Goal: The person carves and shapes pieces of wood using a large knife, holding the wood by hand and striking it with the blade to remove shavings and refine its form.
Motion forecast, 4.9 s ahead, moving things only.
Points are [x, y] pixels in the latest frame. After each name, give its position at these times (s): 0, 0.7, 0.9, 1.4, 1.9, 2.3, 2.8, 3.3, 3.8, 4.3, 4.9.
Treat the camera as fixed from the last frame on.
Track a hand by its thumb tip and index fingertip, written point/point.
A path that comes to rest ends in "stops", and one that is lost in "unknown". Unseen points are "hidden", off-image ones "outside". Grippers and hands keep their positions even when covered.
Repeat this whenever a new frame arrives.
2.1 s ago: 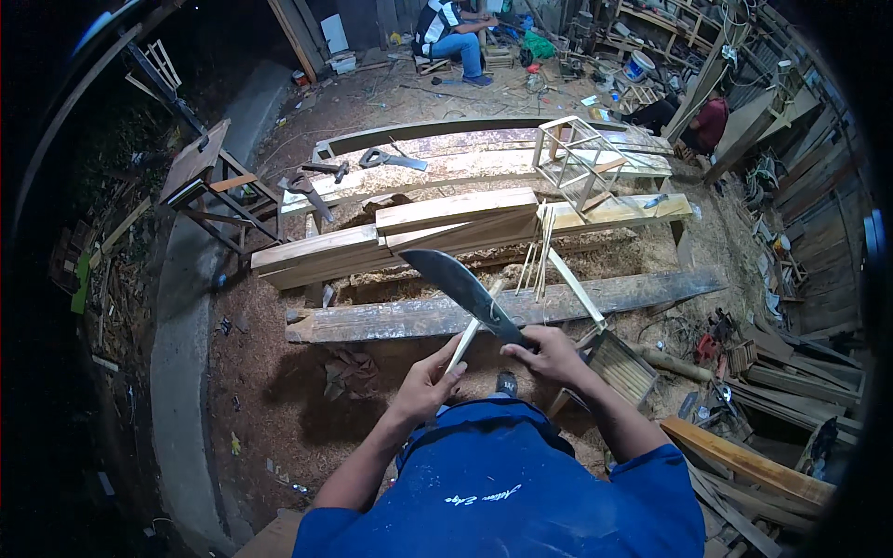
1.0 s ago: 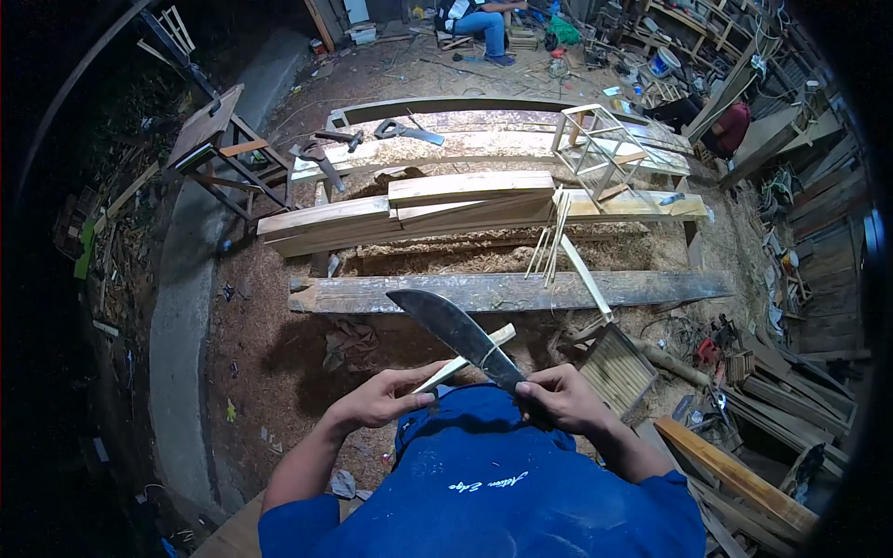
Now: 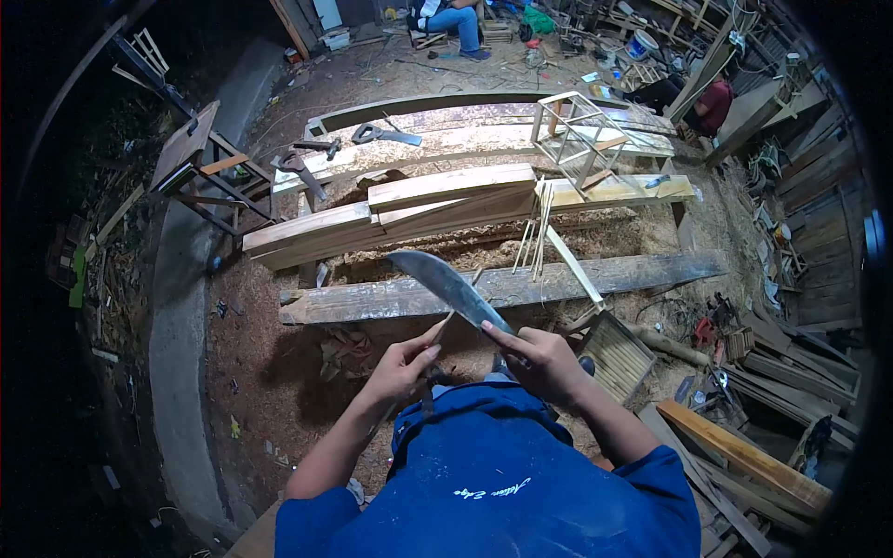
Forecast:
large machete knife: [465, 299] [504, 254] [515, 241] [573, 260] [552, 265] [549, 268] [572, 263] [517, 287] [503, 287] [581, 298] [572, 273]
pale flat bamboo strip: [441, 331] [463, 323] [453, 319] [417, 296] [411, 269] [437, 281] [461, 293] [449, 303] [447, 302] [456, 291] [457, 289]
left hand: [438, 348]/[446, 330] [460, 349]/[459, 321] [452, 342]/[449, 319] [424, 312]/[431, 317] [391, 246]/[386, 246] [406, 262]/[406, 262] [366, 284]/[365, 280] [395, 306]/[386, 301] [402, 311]/[387, 299] [478, 284]/[473, 271] [483, 281]/[478, 270]
right hand: [512, 357]/[487, 324] [547, 303]/[530, 270] [540, 308]/[530, 275] [566, 287]/[571, 272] [533, 312]/[536, 313] [531, 311]/[535, 312] [546, 290]/[549, 294] [507, 296]/[509, 296] [499, 305]/[506, 301] [565, 304]/[566, 310] [564, 293]/[569, 294]

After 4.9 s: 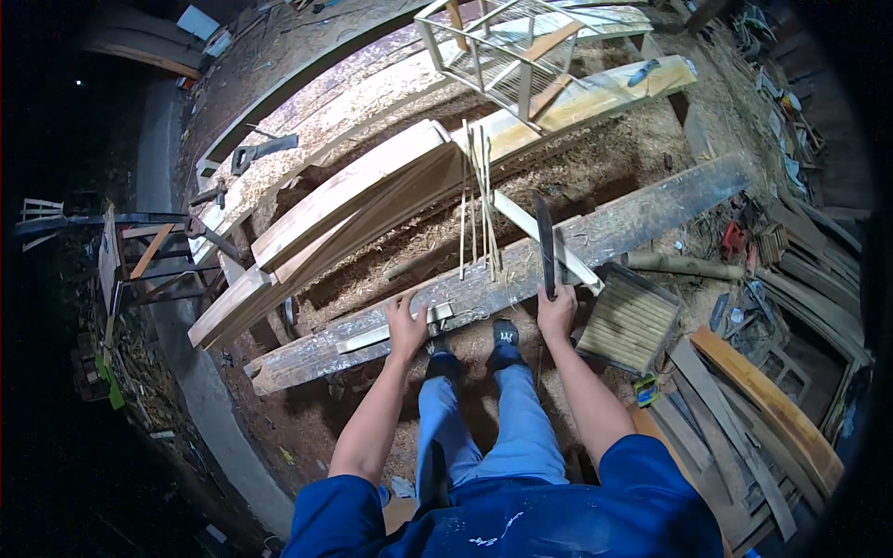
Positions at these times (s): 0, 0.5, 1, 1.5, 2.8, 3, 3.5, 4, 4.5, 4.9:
split bamboo piece with dark back: [426, 258] [426, 258] [426, 258] [426, 258] hidden hidden [389, 266] [431, 246] [425, 277] [437, 284]
left hand: [425, 305]/[415, 290] [387, 323]/[379, 314] [402, 326]/[390, 315] [388, 301]/[374, 291] [409, 284]/[402, 259] [391, 288]/[389, 275] [355, 305]/[348, 292] [390, 314]/[378, 299] [410, 284]/[402, 259] [414, 289]/[404, 281]
right hand: [539, 286]/[548, 283] [535, 277]/[553, 264] [528, 281]/[544, 255] [452, 274]/[451, 246] unknown

